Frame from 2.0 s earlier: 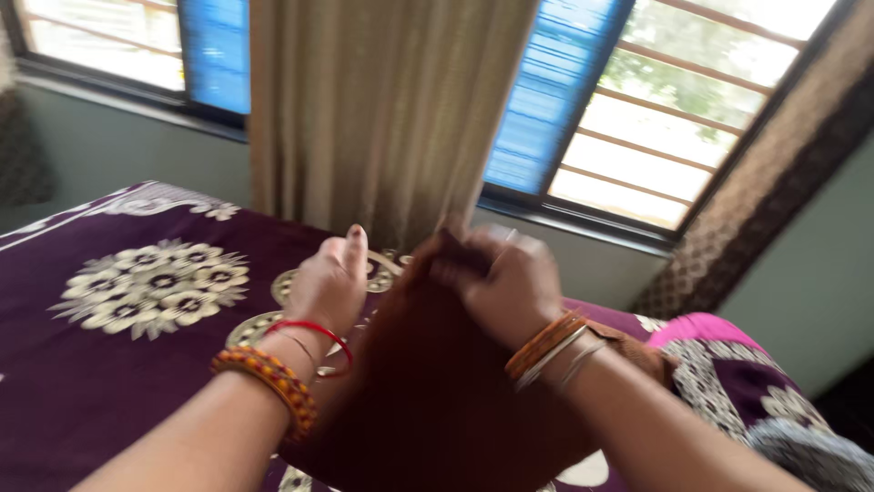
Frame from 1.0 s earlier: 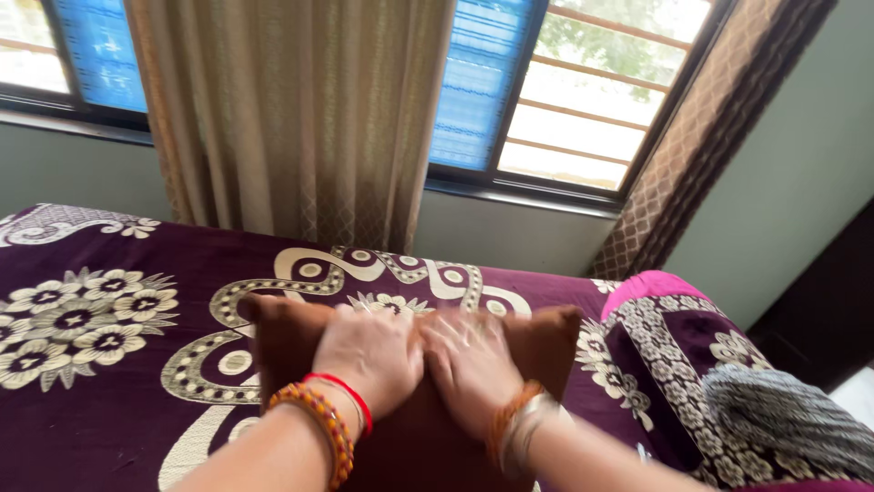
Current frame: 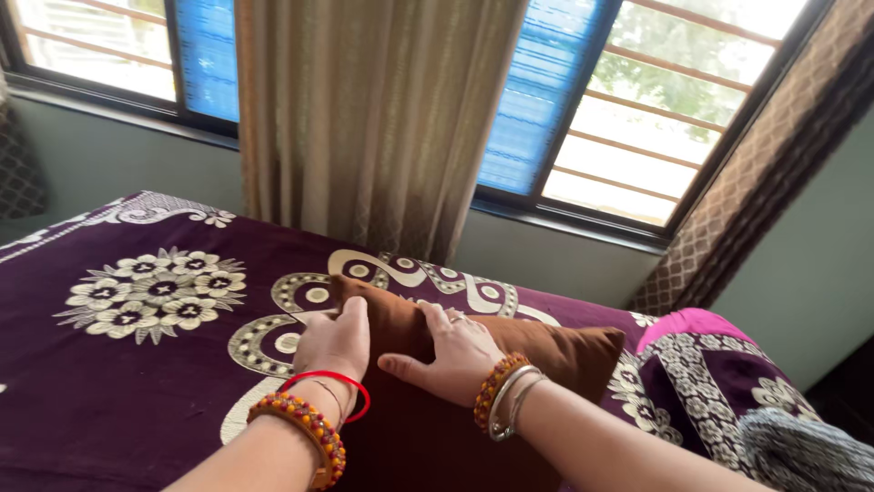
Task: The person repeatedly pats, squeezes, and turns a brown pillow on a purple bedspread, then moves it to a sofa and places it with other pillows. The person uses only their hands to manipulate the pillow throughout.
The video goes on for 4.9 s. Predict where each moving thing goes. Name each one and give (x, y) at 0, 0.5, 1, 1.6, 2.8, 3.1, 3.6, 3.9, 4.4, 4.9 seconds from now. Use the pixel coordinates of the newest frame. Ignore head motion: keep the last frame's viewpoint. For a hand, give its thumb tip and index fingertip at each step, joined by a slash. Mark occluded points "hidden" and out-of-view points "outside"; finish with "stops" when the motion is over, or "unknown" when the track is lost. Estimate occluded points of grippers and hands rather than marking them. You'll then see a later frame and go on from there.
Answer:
brown square pillow: (457, 417) (474, 422) (432, 322) (460, 402) (486, 389) (484, 388) (473, 384) (481, 382) (466, 406) (463, 405)
left hand: (350, 299)/(331, 325) (381, 285)/(381, 322) (386, 210)/(372, 230) (484, 330)/(467, 332) (487, 279)/(454, 302) (533, 334)/(515, 308) (472, 248)/(442, 218) (497, 310)/(483, 257) (480, 332)/(467, 278) (308, 267)/(316, 287)
right hand: (388, 358)/(426, 306) (408, 345)/(428, 314) (548, 211)/(556, 208) (629, 240)/(675, 198) (571, 198)/(597, 162) (541, 341)/(543, 312) (541, 328)/(545, 311) (526, 326)/(529, 307) (521, 347)/(514, 321) (393, 372)/(421, 291)

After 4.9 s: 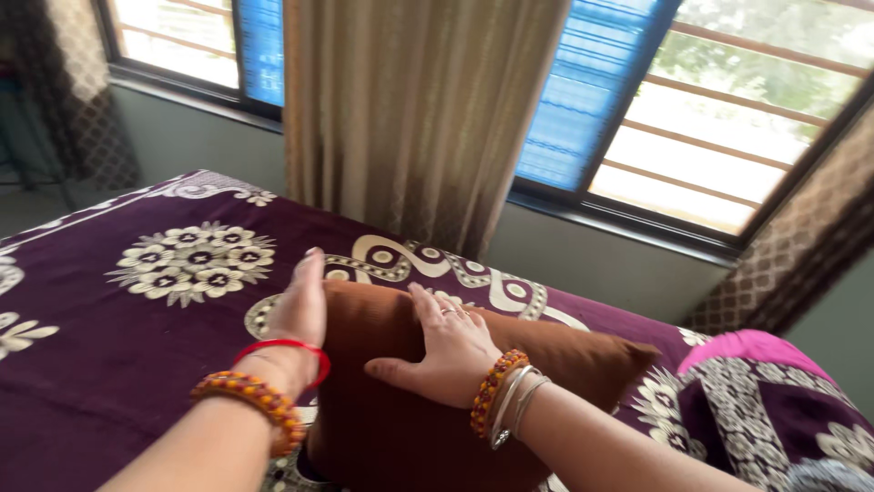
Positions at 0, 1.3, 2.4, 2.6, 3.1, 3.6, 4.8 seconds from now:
brown square pillow: (457, 403) (403, 407) (431, 405) (425, 405) (423, 412) (459, 417) (402, 401)
left hand: (312, 252)/(325, 272) (462, 308)/(450, 312) (505, 283)/(472, 221) (452, 304)/(433, 272) (296, 297)/(272, 323) (328, 249)/(359, 294) (431, 301)/(422, 307)
right hand: (384, 363)/(422, 283) (588, 196)/(659, 147) (468, 337)/(472, 326) (462, 340)/(468, 315) (446, 341)/(459, 315) (372, 326)/(401, 294) (586, 162)/(676, 98)

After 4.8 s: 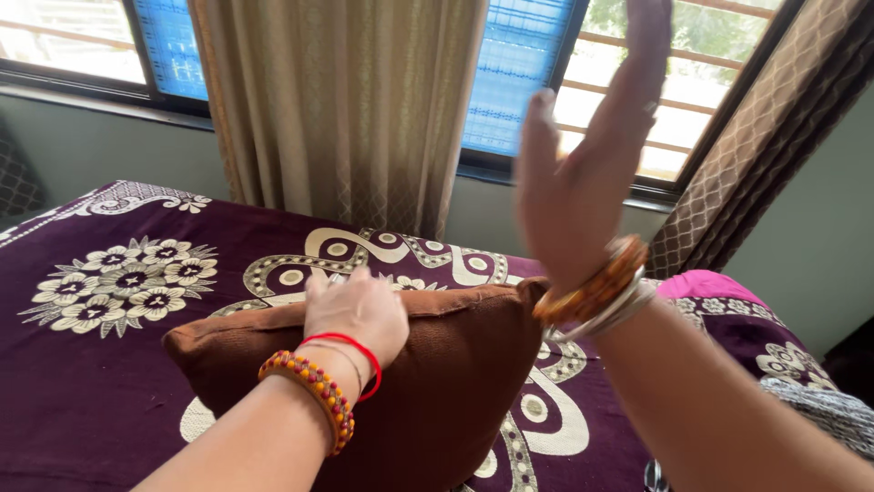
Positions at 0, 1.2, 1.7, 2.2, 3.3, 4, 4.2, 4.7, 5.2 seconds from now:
brown square pillow: (376, 396) (390, 390) (358, 380) (395, 384) (376, 370) (387, 368) (401, 370) (378, 368) (399, 379)
left hand: (394, 291)/(386, 298) (408, 239)/(376, 157) (212, 266)/(201, 301) (260, 220)/(306, 246) (383, 303)/(361, 300) (344, 284)/(325, 292) (376, 275)/(354, 271) (256, 276)/(222, 286) (354, 274)/(345, 245)
right hand: (532, 130)/(613, 55) (416, 304)/(418, 277) (356, 331)/(364, 281) (336, 271)/(361, 261) (434, 296)/(447, 255) (363, 307)/(366, 282) (394, 290)/(401, 272) (383, 313)/(393, 294) (376, 300)/(378, 290)

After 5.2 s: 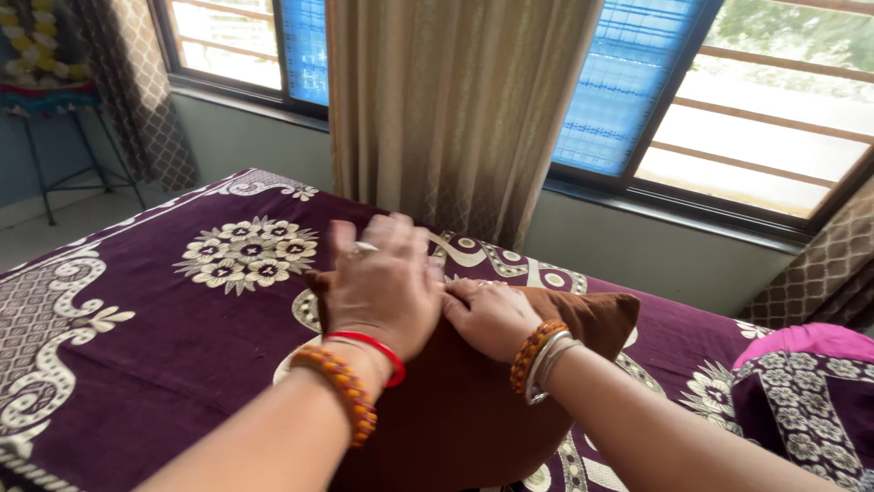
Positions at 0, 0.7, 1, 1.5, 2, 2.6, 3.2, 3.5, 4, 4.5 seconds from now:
brown square pillow: (457, 390) (447, 380) (464, 425) (424, 403) (442, 415) (433, 391) (450, 407) (437, 408) (439, 424) (431, 408)
left hand: (425, 277)/(420, 247) (339, 264)/(322, 283) (308, 238)/(321, 248) (229, 249)/(269, 269) (373, 336)/(340, 301) (422, 344)/(402, 320) (431, 272)/(405, 240) (446, 354)/(440, 318) (415, 347)/(399, 331) (355, 330)/(310, 370)
right hand: (443, 305)/(445, 295) (522, 293)/(535, 263) (355, 429)/(371, 301) (407, 289)/(424, 260) (567, 299)/(556, 311) (484, 353)/(497, 313) (499, 273)/(507, 244) (449, 353)/(446, 331) (447, 343)/(452, 332) (513, 332)/(511, 359)

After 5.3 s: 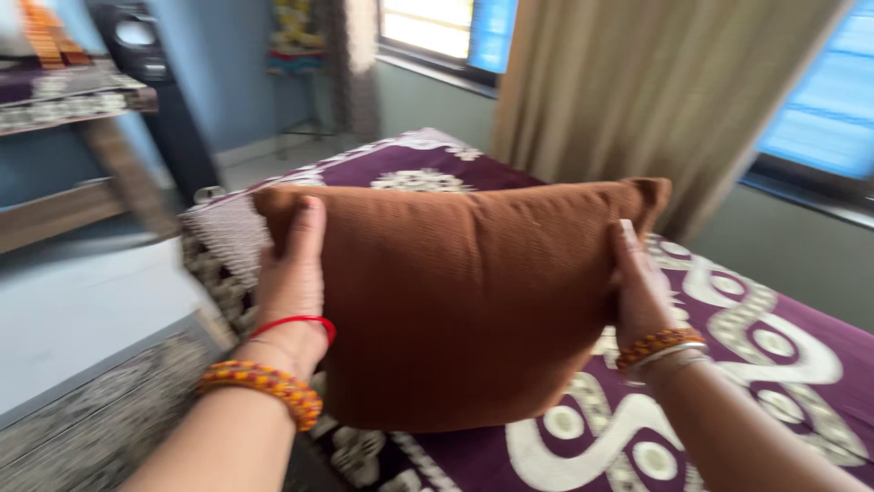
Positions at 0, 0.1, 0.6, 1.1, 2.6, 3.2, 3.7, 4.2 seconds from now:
brown square pillow: (457, 301) (444, 323) (460, 357) (481, 345) (530, 337) (530, 337) (529, 349) (323, 432)
left hand: (315, 201)/(304, 219) (304, 226)/(294, 245) (296, 234)/(297, 229) (334, 210)/(344, 222) (377, 208)/(387, 227) (365, 213)/(371, 228) (351, 218)/(360, 235) outside
right hand: (628, 223)/(605, 223) (631, 233)/(612, 237) (667, 250)/(660, 258) (659, 257)/(692, 223) (656, 293)/(654, 281) (775, 295)/(765, 310) (717, 257)/(715, 265) (551, 171)/(545, 183)

